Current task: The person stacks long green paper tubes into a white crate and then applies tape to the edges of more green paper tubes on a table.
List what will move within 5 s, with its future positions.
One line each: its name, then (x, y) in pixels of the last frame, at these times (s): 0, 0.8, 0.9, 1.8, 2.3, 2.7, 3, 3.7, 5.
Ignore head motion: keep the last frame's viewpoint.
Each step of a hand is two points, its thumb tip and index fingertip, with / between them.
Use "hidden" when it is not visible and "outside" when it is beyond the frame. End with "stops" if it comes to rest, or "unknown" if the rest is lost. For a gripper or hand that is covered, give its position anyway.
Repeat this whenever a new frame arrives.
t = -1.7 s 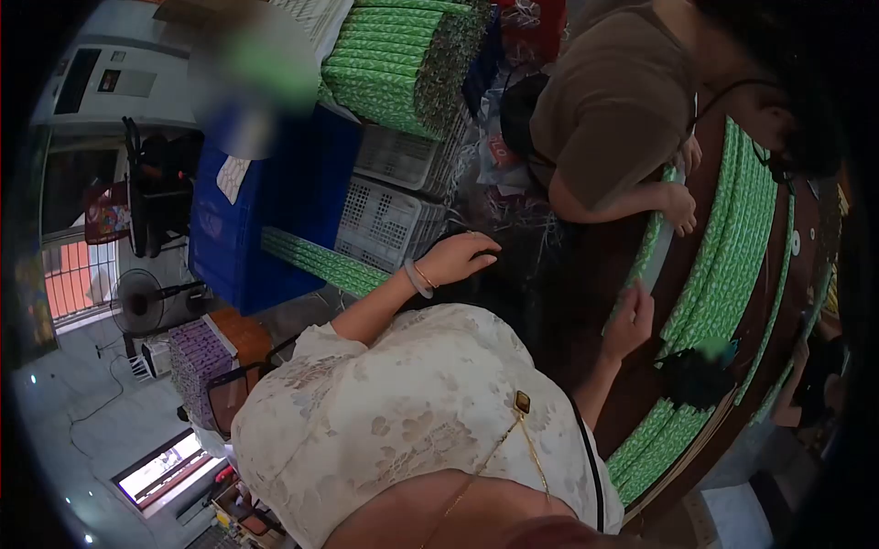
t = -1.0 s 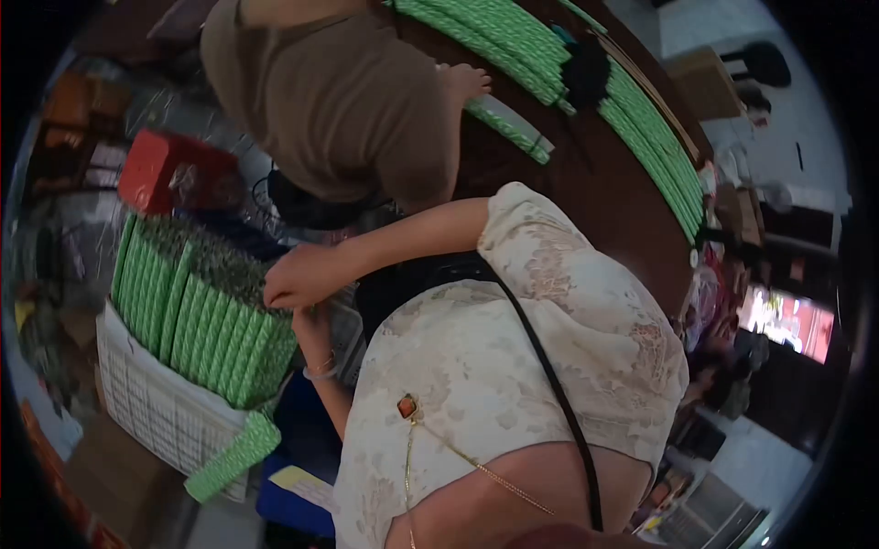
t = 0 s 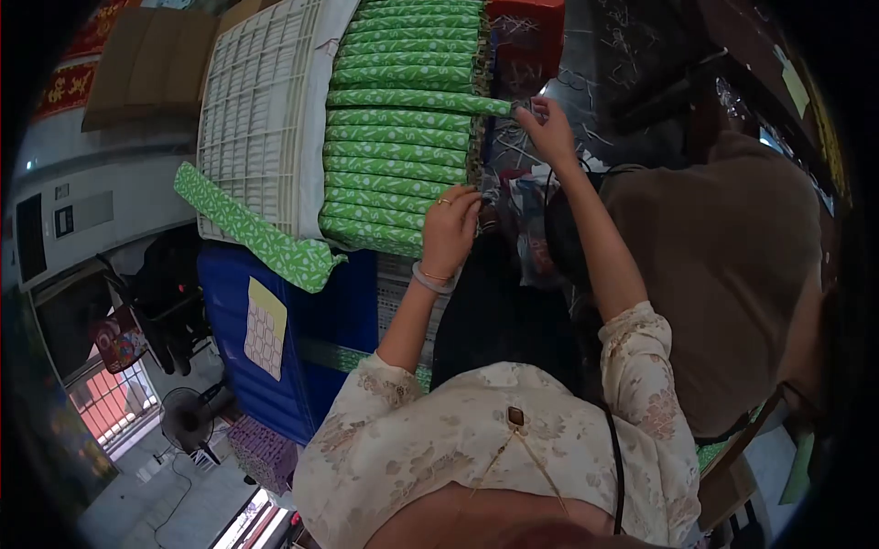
green patterned paper tube: (423, 100) (419, 103) (419, 99) (399, 100) (418, 101) (401, 98) stops
left hand: (477, 206)/(477, 197) (398, 111)/(390, 99) (407, 107)/(400, 93) (418, 110)/(414, 98) (419, 110)/(411, 97) (400, 101)/(387, 87) (399, 73)/(382, 54) (403, 79)/(389, 60) (414, 97)/(398, 75)
right hand: (518, 112)/(537, 100) (499, 119)/(499, 103) (493, 111)/(492, 95) (470, 106)/(473, 104) (497, 113)/(502, 106) (473, 89)/(481, 84) (437, 57)/(460, 33) (435, 59)/(466, 18) (505, 93)/(507, 95)

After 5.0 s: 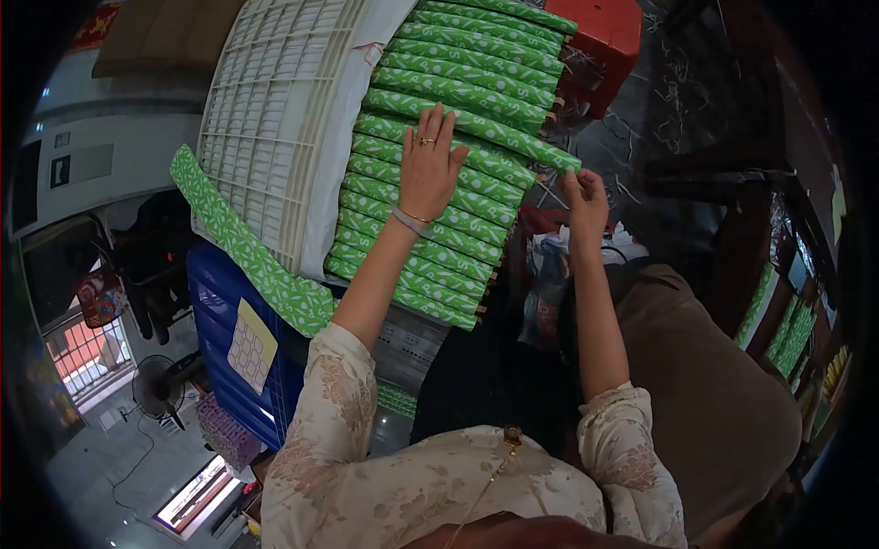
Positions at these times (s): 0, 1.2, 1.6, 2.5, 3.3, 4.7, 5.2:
green patterned paper tube: (474, 125) (491, 138) (487, 137) (490, 138) (492, 138) (491, 137) (484, 134)
left hand: (465, 150)/(452, 115) (458, 153)/(448, 131) (494, 164)/(491, 140) (506, 177)/(497, 142) (540, 197)/(538, 158) stops
right hand: (571, 173)/(571, 172) (591, 195)/(605, 179) (594, 192)/(604, 178) (591, 190)/(602, 178) (593, 190)/(604, 178) (577, 181)/(605, 178) (594, 179)/(604, 179)

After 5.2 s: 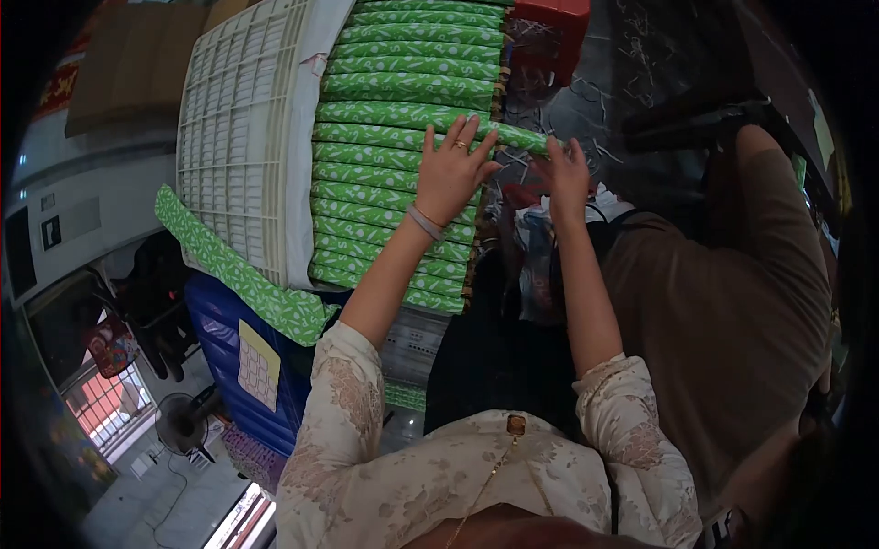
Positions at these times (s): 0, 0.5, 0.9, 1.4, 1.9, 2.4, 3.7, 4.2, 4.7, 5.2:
green patterned paper tube: (435, 118) (431, 120) (433, 119) (436, 120) (437, 120) (437, 119) (424, 118) (425, 118) (430, 120) (406, 117)
left hand: (498, 168)/(496, 134) (432, 145)/(414, 120) (427, 138)/(407, 117) (426, 148)/(411, 127) (400, 134)/(377, 117) (399, 132)/(377, 116) (298, 126)/(298, 128) (297, 129)/(294, 118) (342, 121)/(335, 99) (335, 123)/(318, 104)
right hand: (553, 139)/(568, 139) (551, 138)/(560, 134) (550, 140)/(560, 134) (551, 139)/(559, 134) (551, 139)/(558, 134) (551, 139)/(560, 135) (551, 139)/(561, 134) (552, 139)/(558, 135) (551, 140)/(553, 138) (503, 134)/(506, 130)

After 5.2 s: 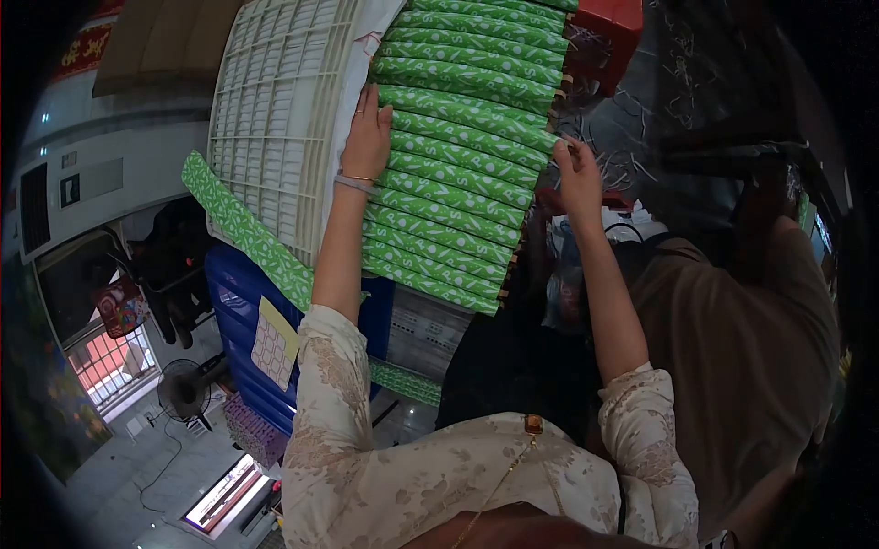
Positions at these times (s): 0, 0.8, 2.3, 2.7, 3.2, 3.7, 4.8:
green patterned paper tube: (466, 80) (469, 80) (507, 99) (513, 102) (515, 102) (468, 94) (464, 95)
left hand: (389, 107)/(371, 85) (394, 113)/(382, 85) (486, 115)/(474, 81) (502, 121)/(489, 85) stops
right hand: (561, 143)/(562, 138) (550, 96)/(553, 100) (635, 151)/(633, 160) (639, 156)/(637, 152) (640, 155)/(633, 157) (555, 123)/(553, 137) (556, 99)/(557, 79)

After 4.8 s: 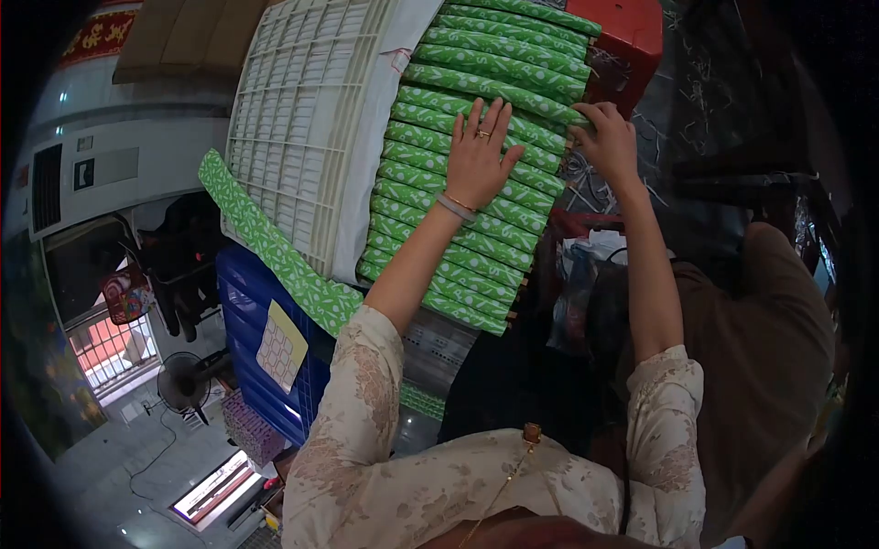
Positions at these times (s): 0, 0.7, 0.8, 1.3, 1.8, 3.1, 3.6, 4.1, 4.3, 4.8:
green patterned paper tube: (497, 93) (497, 95) (498, 95) (503, 98) (504, 96) (516, 93) (569, 106) (576, 106) stops
left hand: (521, 148)/(507, 107) (497, 104)/(477, 75) (491, 109)/(473, 78) (462, 97)/(434, 69) (477, 106)/(450, 76) (500, 116)/(465, 80) (497, 116)/(465, 84) (488, 100)/(457, 72) (479, 91)/(451, 66) (493, 87)/(472, 67)
right hand: (576, 127)/(578, 107) (580, 133)/(583, 118) (581, 133)/(584, 118) (582, 135)/(584, 119) (581, 138)/(583, 122) (601, 136)/(606, 121) (689, 177)/(698, 161) (708, 181)/(719, 175) (717, 186)/(730, 187) (722, 175)/(736, 182)

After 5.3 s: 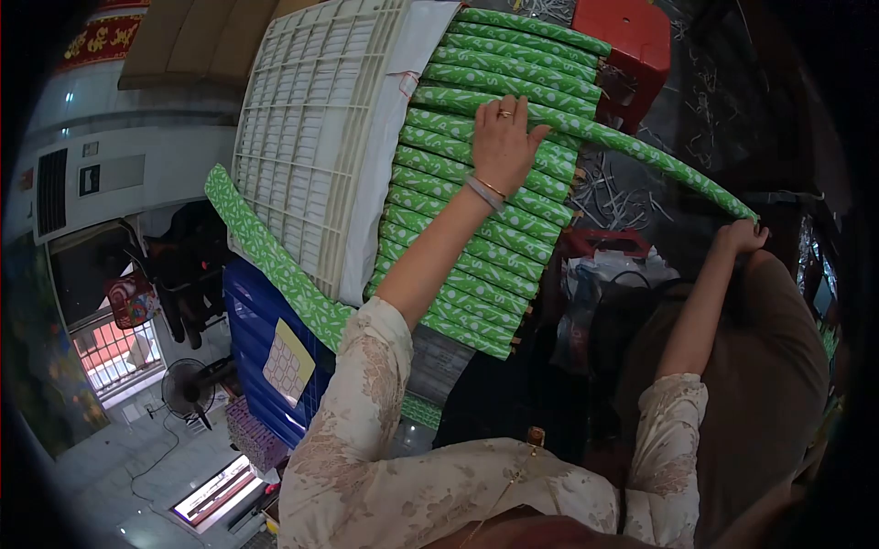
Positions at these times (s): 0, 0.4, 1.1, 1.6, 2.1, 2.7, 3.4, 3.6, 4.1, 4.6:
green patterned paper tube: (593, 132) (595, 145) (600, 159) (599, 158) (737, 139) (526, 266) (399, 465) (399, 480) (405, 483) (411, 500)
left hand: (543, 129)/(524, 102) (567, 140)/(548, 119) (553, 136)/(536, 116) (555, 138)/(543, 122) (555, 153)/(566, 152) (320, 427)/(290, 386) (354, 470)/(333, 449) (351, 478)/(335, 451) (367, 491)/(346, 461) (387, 512)/(366, 486)
right hand: (749, 214)/(763, 222) (759, 246)/(767, 264) (753, 261)/(762, 269) (700, 206)/(686, 200) unknown

